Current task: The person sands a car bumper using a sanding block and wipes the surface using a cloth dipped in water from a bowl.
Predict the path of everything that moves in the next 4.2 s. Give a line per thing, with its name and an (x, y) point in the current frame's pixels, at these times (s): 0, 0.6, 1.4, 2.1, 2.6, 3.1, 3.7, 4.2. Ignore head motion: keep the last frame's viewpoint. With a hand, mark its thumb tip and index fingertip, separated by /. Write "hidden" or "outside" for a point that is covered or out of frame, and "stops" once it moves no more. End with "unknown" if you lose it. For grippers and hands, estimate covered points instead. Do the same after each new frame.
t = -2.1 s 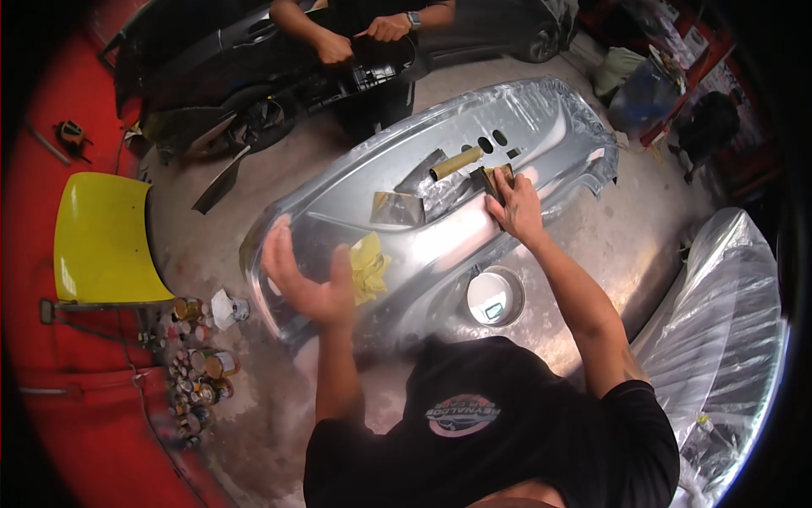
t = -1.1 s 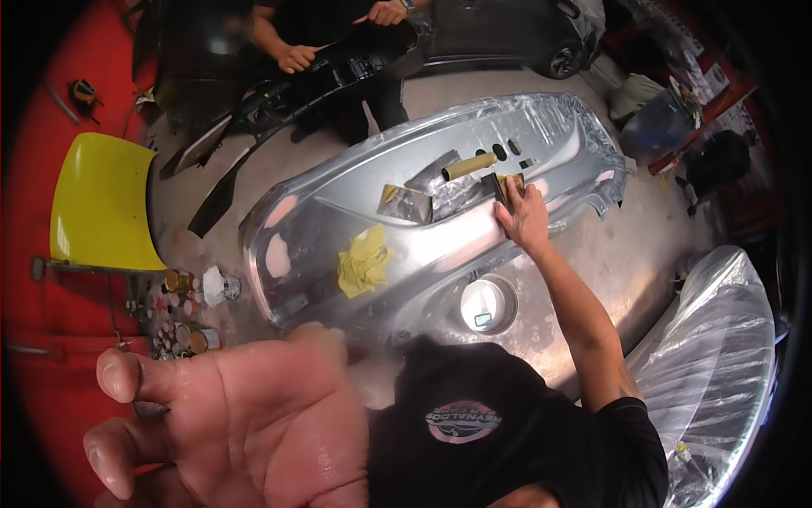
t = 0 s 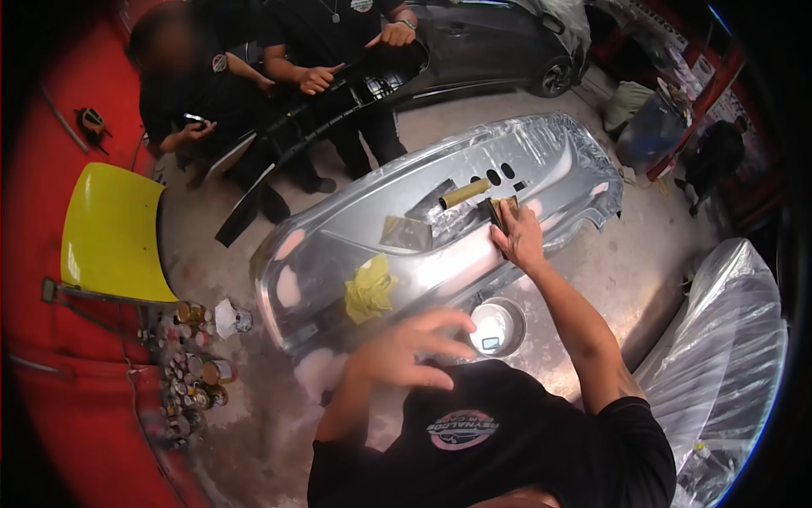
yellow cloth: (369, 290) (369, 290) (369, 290) (369, 290) (369, 290) (376, 275) (369, 279) (369, 279)
left hand: (450, 369)/(468, 340) (478, 455)/(479, 447) (453, 496)/outside (550, 501)/(551, 496) (513, 433)/(546, 385) (397, 285)/(389, 266) (395, 278)/(389, 264) (394, 277)/(389, 264)

